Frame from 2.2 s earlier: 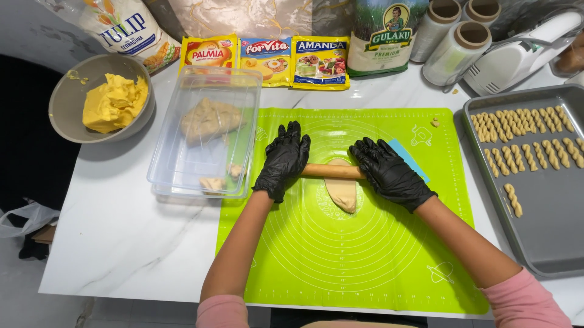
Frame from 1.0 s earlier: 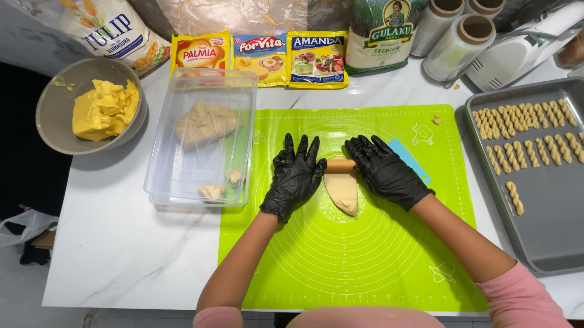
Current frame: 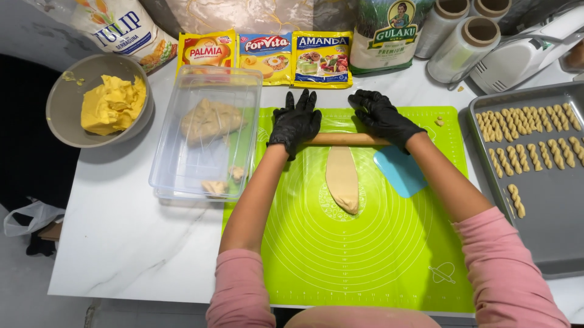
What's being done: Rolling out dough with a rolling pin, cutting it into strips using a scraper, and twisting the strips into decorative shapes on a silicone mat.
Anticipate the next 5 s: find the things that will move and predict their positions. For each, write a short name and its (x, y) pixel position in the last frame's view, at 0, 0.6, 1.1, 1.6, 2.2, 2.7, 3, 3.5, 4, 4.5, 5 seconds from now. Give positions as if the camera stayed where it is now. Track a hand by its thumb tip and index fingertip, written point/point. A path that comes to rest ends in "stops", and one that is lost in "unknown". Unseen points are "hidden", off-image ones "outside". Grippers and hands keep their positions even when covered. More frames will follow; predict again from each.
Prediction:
wooden rolling pin: (341, 139) (342, 146) (343, 181) (340, 187) (337, 203) (334, 223) (337, 220) (341, 203) (341, 211) (338, 236) (347, 256)
flat oblong piece of dough: (341, 179) (342, 180) (341, 179) (342, 180) (343, 184) (342, 185) (342, 186) (344, 189) (344, 190) (345, 195) (346, 200)
left hand: (322, 115)/(315, 95) (319, 124)/(312, 105) (315, 149)/(311, 130) (317, 160)/(311, 137) (316, 188)/(308, 160) (314, 233)/(310, 203) (304, 228)/(313, 206) (330, 177)/(326, 152) (320, 199)/(313, 172) (308, 244)/(310, 217) (304, 280)/(311, 258)
right hand: (356, 116)/(351, 98) (368, 159)/(361, 144) (356, 146)/(350, 132) (356, 146)/(349, 124) (351, 176)/(345, 151) (350, 229)/(350, 196) (367, 233)/(358, 205) (370, 216)/(368, 197) (364, 217)/(361, 181) (360, 256)/(359, 217) (366, 274)/(361, 249)

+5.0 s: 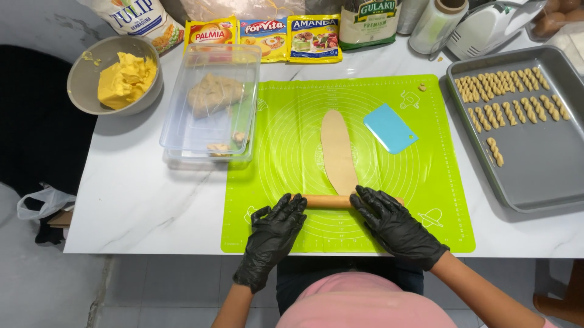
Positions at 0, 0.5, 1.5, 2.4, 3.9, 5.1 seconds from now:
wooden rolling pin: (339, 202) (338, 180) (330, 153) (332, 170) (342, 188) (330, 194)
left hand: (300, 226)/(306, 205) (298, 196)/(302, 176) (307, 153)/(301, 133) (309, 163)/(302, 141) (311, 196)/(318, 177) (300, 197)/(303, 172)
right hand: (358, 220)/(352, 196) (375, 184)/(370, 165) (349, 137)/(345, 112) (345, 134)/(342, 107) (378, 203)/(371, 182) (355, 216)/(345, 191)

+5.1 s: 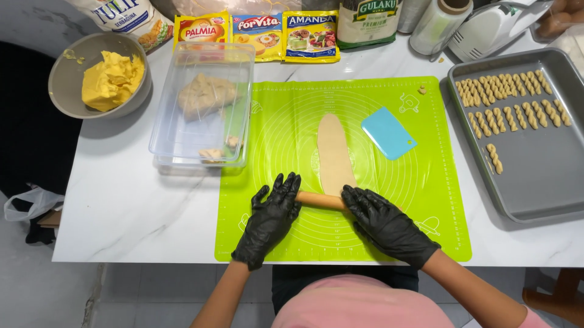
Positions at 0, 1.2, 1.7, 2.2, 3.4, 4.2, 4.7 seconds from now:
wooden rolling pin: (327, 201) (338, 198) (341, 204) (340, 183) (331, 154) (327, 158) (336, 203)
left hand: (296, 204)/(300, 180) (315, 199)/(314, 175) (301, 220)/(314, 201) (329, 202)/(321, 171) (309, 130)/(294, 109) (303, 136)/(291, 115) (314, 225)/(314, 198)
right hand: (353, 224)/(342, 199) (359, 193)/(353, 160) (384, 212)/(364, 187) (361, 200)/(349, 176) (347, 130)/(348, 100) (343, 132)/(341, 103) (363, 222)/(359, 194)

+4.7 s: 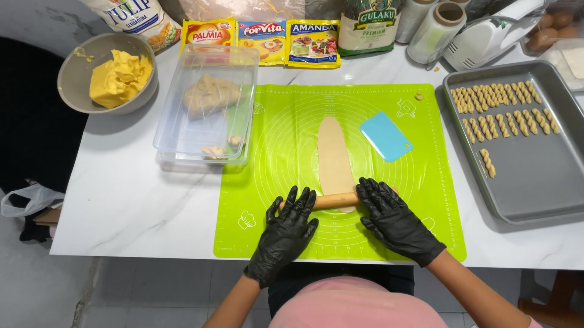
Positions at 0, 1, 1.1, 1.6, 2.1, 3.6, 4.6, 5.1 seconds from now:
wooden rolling pin: (337, 200) (334, 191) (334, 184) (340, 217) (335, 195) (334, 199) (332, 186) (331, 158)
left hand: (314, 221)/(315, 195) (315, 197)/(311, 172) (314, 181)/(303, 154) (315, 250)/(318, 226) (321, 210)/(310, 179) (317, 227)/(313, 200) (323, 208)/(315, 181) (319, 145)/(306, 122)
right hand: (362, 220)/(359, 192) (360, 194)/(351, 170) (356, 178)/(355, 148) (373, 244)/(368, 222) (361, 206)/(358, 178) (378, 203)/(367, 185) (358, 198)/(350, 171) (352, 134)/(350, 109)

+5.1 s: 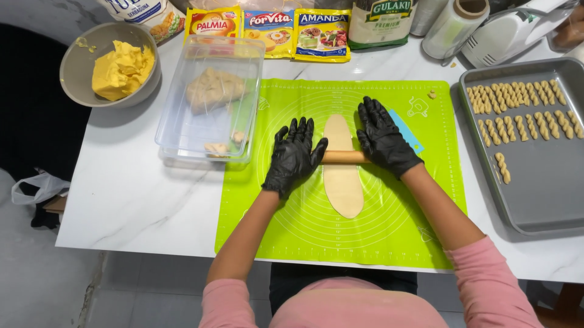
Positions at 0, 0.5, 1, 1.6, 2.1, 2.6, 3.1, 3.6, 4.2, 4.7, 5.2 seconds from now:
wooden rolling pin: (338, 157) (339, 163) (335, 149) (333, 129) (332, 142) (331, 155) (332, 141) (331, 140) (329, 155) (327, 175) (334, 141)
left hand: (325, 144)/(312, 119) (328, 163)/(318, 133) (318, 169)/(313, 141) (320, 125)/(308, 102) (321, 154)/(312, 124) (319, 176)/(313, 148) (317, 137)/(309, 119) (316, 133)/(307, 114) (320, 167)/(307, 141) (316, 204)/(305, 174) (325, 129)/(307, 107)
right hand: (360, 133)/(360, 106) (359, 152)/(355, 126) (361, 162)/(354, 134) (355, 113)/(353, 91) (358, 143)/(353, 119) (357, 167)/(351, 138) (352, 134)/(348, 111) (348, 129)/(344, 105) (351, 156)/(349, 131) (362, 198)/(355, 173) (352, 121)/(355, 92)

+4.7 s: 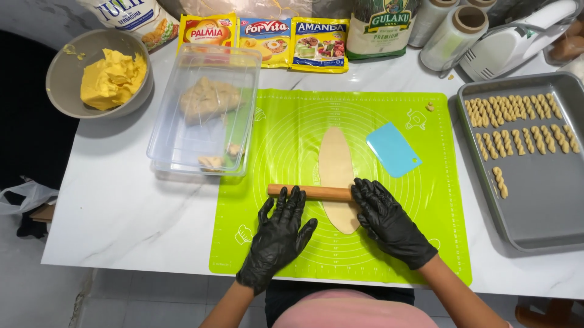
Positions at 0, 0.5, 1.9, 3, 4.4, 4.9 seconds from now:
wooden rolling pin: (325, 193) (332, 156) (331, 140) (324, 124) (322, 100) (322, 100)
blue plastic dough scraper: (394, 149) (394, 149) (394, 149) (394, 149) (381, 160) (321, 125)
left hand: (314, 223)/(303, 192) (322, 144)/(304, 121) (324, 136)/(303, 106) (314, 100)/(301, 81) (310, 144)/(318, 120) (307, 147)/(311, 124)
right hand: (361, 216)/(353, 191) (350, 134)/(353, 105) (341, 128)/(342, 102) (342, 98)/(346, 70) (390, 154)/(396, 133) (346, 113)/(337, 105)

